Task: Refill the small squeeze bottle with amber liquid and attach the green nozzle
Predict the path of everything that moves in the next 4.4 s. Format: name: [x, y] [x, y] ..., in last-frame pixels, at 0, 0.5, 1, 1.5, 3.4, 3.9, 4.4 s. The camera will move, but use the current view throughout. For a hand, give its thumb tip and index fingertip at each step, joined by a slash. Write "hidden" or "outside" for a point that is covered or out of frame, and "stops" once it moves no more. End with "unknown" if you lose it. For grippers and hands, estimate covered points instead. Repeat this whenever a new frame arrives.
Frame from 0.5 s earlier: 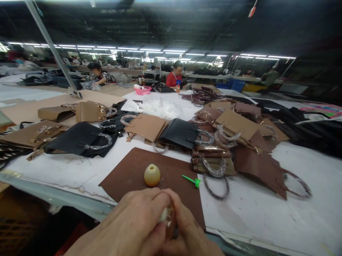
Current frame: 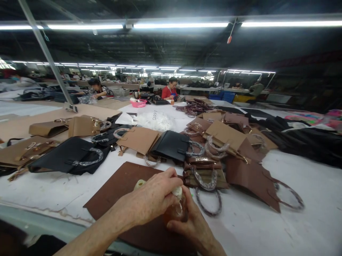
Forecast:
large clear bottle of amber liquid: [175, 210] [179, 209] [175, 212] [173, 212] hidden hidden [169, 198]
small round squeeze bottle: [140, 185] [140, 185] [140, 185] [140, 185] [140, 185] [138, 190] [119, 190]
white bottle cap: [177, 192] [181, 196] hidden hidden [110, 189] stops
right hand: [170, 224]/[178, 186] [171, 220]/[172, 190] [168, 212]/[171, 188] [162, 214]/[169, 189] unknown

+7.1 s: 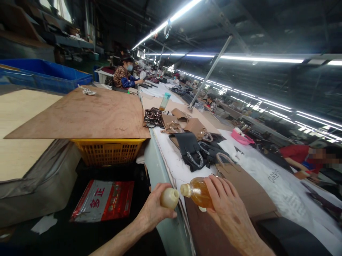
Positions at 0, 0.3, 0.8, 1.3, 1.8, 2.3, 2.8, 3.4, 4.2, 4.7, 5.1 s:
large clear bottle of amber liquid: [202, 193] [201, 192] [202, 192] [202, 192] [202, 191] [203, 189] [204, 189] [206, 189] [208, 190] stops
right hand: [215, 201]/[204, 180] [215, 201]/[205, 179] [214, 200]/[205, 179] [213, 201]/[205, 178] [213, 200]/[205, 178] [213, 199]/[205, 178] [213, 199]/[207, 177] [216, 198]/[209, 177] [221, 196]/[212, 178] stops

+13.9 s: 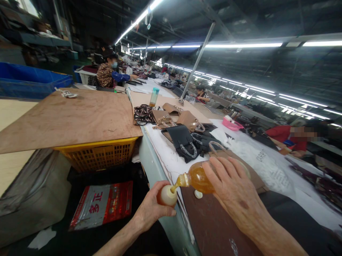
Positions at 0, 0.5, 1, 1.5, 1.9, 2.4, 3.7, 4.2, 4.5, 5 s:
large clear bottle of amber liquid: [203, 177] [203, 177] [203, 178] [204, 180] [203, 182] [202, 183] [202, 186] [200, 193] [199, 195] [199, 196]
right hand: [212, 181]/[204, 165] [212, 181]/[205, 165] [214, 181]/[204, 165] [213, 184]/[205, 169] [213, 184]/[205, 170] [213, 185]/[205, 171] [217, 196]/[205, 173] [212, 202]/[203, 180] [205, 204]/[203, 182] [204, 207]/[201, 183]

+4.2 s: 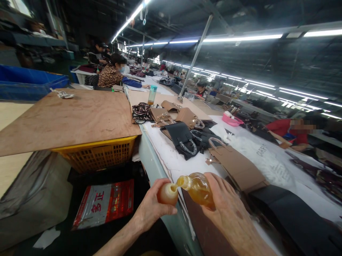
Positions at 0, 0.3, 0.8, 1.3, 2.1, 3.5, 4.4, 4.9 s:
large clear bottle of amber liquid: [200, 190] [199, 192] [199, 193] [199, 193] [198, 194] [196, 193] [197, 205] [233, 187]
left hand: [175, 213]/[171, 184] [175, 213]/[171, 184] [175, 212]/[171, 183] [176, 211]/[171, 183] [176, 211]/[171, 181] [175, 204]/[171, 180] [175, 204]/[172, 180] [182, 214]/[177, 186]
right hand: [212, 199]/[203, 177] [205, 201]/[202, 179] [204, 204]/[201, 180] [204, 205]/[201, 180] [204, 204]/[200, 181] [208, 201]/[200, 181] [213, 218]/[199, 187] [253, 203]/[216, 164]

